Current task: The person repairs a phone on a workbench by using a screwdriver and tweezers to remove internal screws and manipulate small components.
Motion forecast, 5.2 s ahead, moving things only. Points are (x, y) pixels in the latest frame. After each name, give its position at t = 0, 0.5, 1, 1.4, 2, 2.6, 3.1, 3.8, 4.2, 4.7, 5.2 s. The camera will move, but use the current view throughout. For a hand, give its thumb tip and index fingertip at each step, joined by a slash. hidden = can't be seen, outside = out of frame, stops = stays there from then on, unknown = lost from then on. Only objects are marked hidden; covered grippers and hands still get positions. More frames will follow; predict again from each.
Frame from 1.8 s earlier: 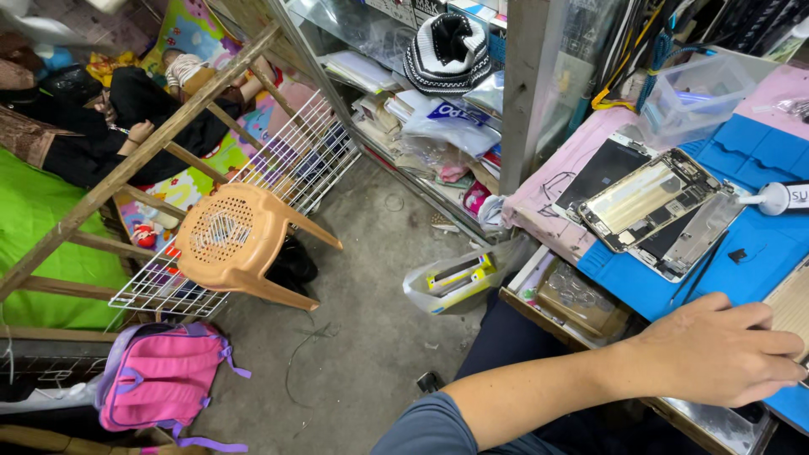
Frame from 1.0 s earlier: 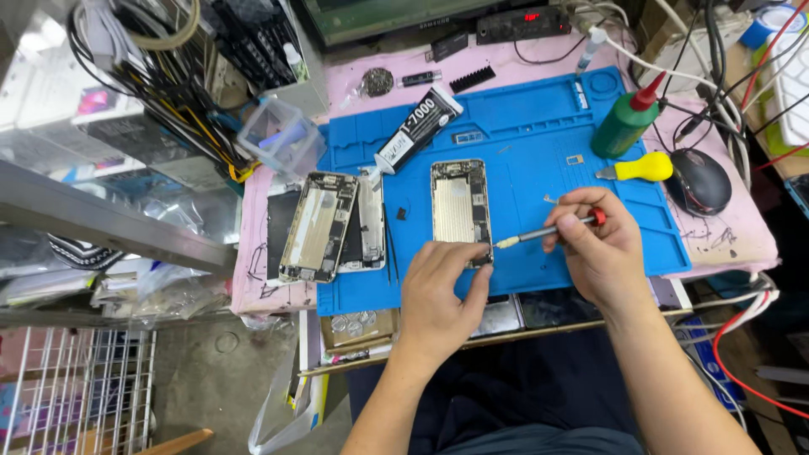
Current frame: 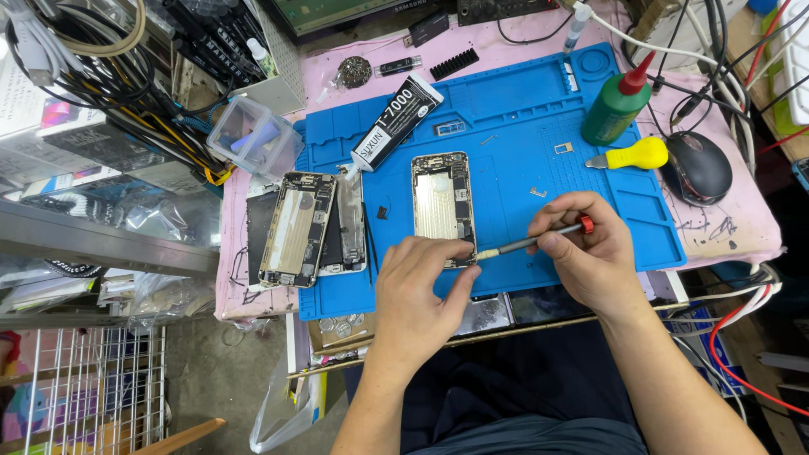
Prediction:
precision screwdriver with red cap: (531, 241) (528, 246) (537, 245) (537, 249) (532, 248) (534, 247) (526, 234) (501, 241) (490, 252) (477, 259) (473, 258)
left hand: (476, 271)/(467, 249) (473, 263)/(469, 260) (456, 261)/(455, 257) (463, 266)/(467, 264) (462, 260)/(461, 257) (453, 265)/(437, 238) (459, 280)/(460, 262) stops
right hand: (545, 238)/(550, 208) (535, 248)/(541, 219) (560, 244)/(565, 213) (557, 249)/(564, 220) (541, 252)/(554, 232) (547, 253)/(559, 228) (528, 230)/(555, 194) (501, 243)/(506, 201) (483, 260)/(489, 230) (482, 259)/(475, 241) (481, 261)/(481, 233)

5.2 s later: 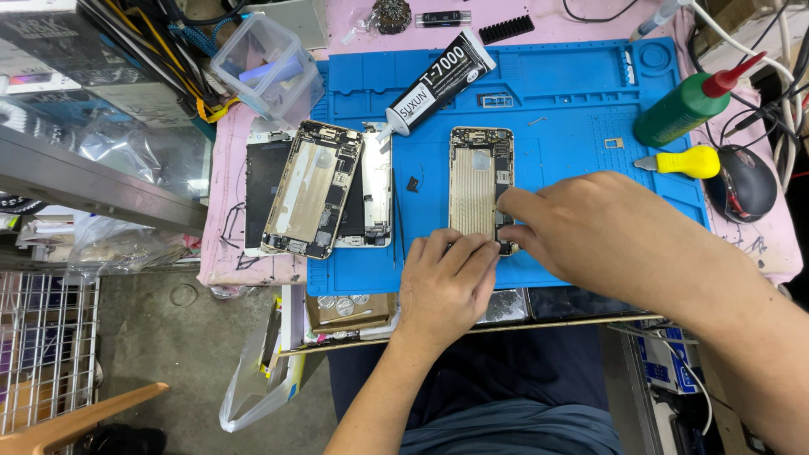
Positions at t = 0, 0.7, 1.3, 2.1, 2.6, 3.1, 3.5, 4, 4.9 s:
precision screwdriver with red cap: (527, 243) (524, 241) (585, 224) (579, 227) (582, 227) (585, 226) (588, 225) (582, 230) (581, 235)
left hand: (493, 260)/(494, 246) (493, 258)/(493, 243) (496, 255)/(494, 241) (516, 261)/(524, 242) (473, 237)/(471, 229) (497, 230)/(494, 226) (523, 234)/(519, 227) (541, 247)/(535, 243) (522, 246)/(524, 234)
right hand: (525, 246)/(524, 216) (528, 235)/(510, 203) (596, 214)/(598, 190) (590, 218)/(591, 207) unknown

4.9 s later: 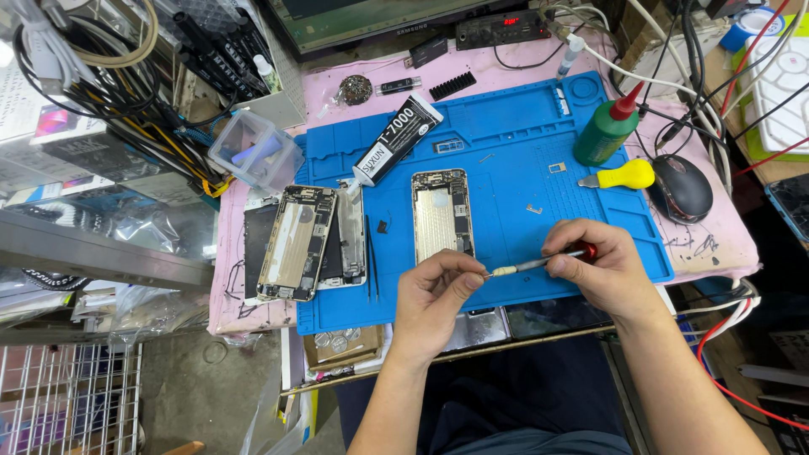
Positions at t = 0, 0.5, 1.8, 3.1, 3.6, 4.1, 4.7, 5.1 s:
left hand: (479, 278)/(480, 267) (486, 282)/(485, 274) (483, 281)/(478, 252) (487, 286)/(481, 278) (487, 287)/(483, 277) (486, 288)/(482, 279) stops
right hand: (552, 266)/(552, 252) (553, 265)/(554, 253) (559, 263)/(557, 251) (556, 267)/(557, 254) (554, 273)/(559, 233) stops

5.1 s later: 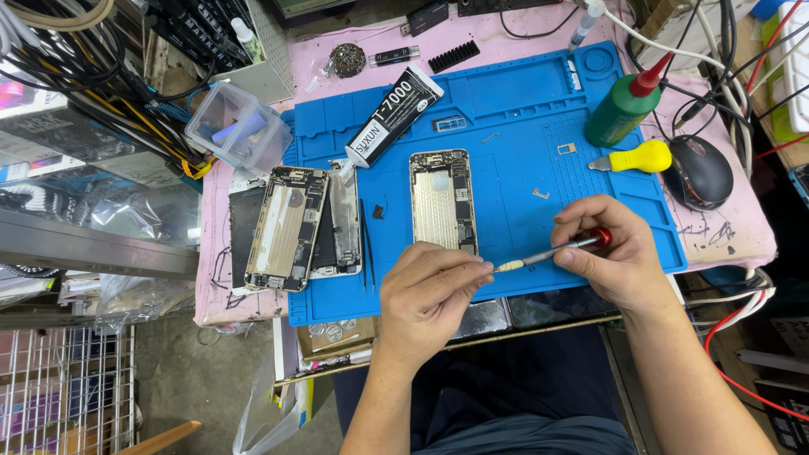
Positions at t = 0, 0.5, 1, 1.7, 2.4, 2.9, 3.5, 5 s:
precision screwdriver with red cap: (547, 254) (547, 256) (547, 250) (516, 247) (500, 247) (499, 248) (549, 246) (538, 253)
left hand: (492, 279)/(488, 267) (492, 278)/(489, 266) (458, 263)/(458, 250) (459, 266)/(456, 251) (460, 265)/(458, 251) (461, 266)/(458, 252) (460, 274)/(456, 254) (461, 276)/(457, 255)
right hand: (560, 259)/(564, 218) (558, 259)/(563, 220) (557, 255)/(565, 224) (522, 261)/(526, 247) (500, 263)/(501, 244) (503, 264)/(506, 245) (551, 258)/(555, 246) (547, 264)/(549, 251)

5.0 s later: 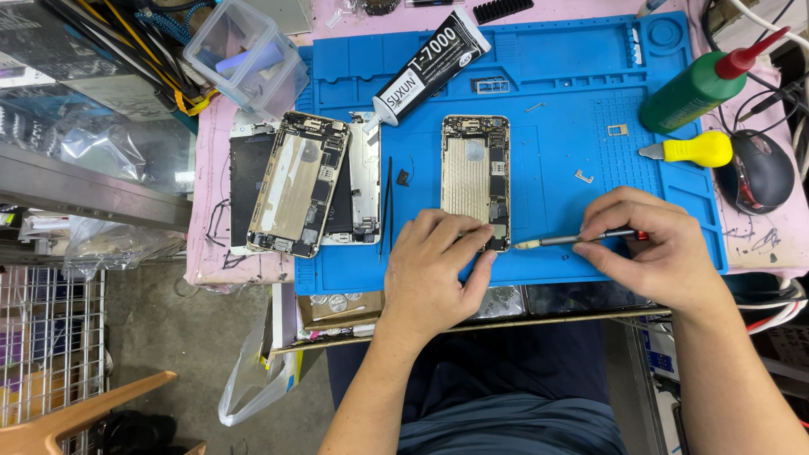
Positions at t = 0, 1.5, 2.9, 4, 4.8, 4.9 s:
precision screwdriver with red cap: (575, 239) (536, 247) (556, 243) (554, 243) (547, 251) (550, 250)
left hand: (492, 255)/(491, 233) (491, 255)/(491, 233) (498, 263)/(495, 250) stops
right hand: (582, 251)/(589, 238) (567, 269)/(554, 255) (576, 258)/(576, 237) (573, 260)/(571, 242) (541, 273)/(543, 233) (545, 273)/(545, 233)

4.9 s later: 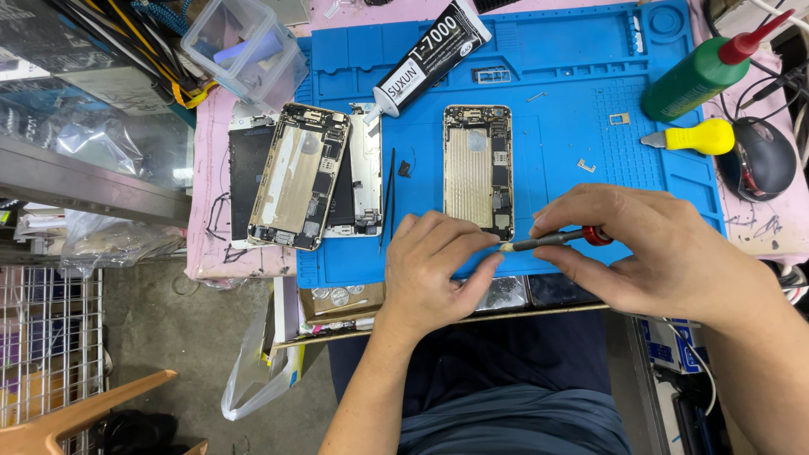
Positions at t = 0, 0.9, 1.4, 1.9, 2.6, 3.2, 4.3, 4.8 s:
precision screwdriver with red cap: (554, 239) (557, 218) (547, 225) (526, 226) (596, 204) (638, 191) (615, 188) (625, 190)
left hand: (498, 257)/(492, 243) (493, 247)/(494, 233) (493, 248)/(493, 234) (491, 249)/(492, 234) (491, 250)/(492, 236) (443, 224)/(455, 181) (490, 224)/(496, 192) (490, 155)/(475, 110)
right hand: (549, 262)/(549, 221) (548, 234)/(547, 201) (537, 243)/(543, 220) (517, 245)/(504, 212) (505, 236)/(510, 215) (665, 171)/(669, 175) (631, 178)/(637, 167) (641, 177)/(647, 167)

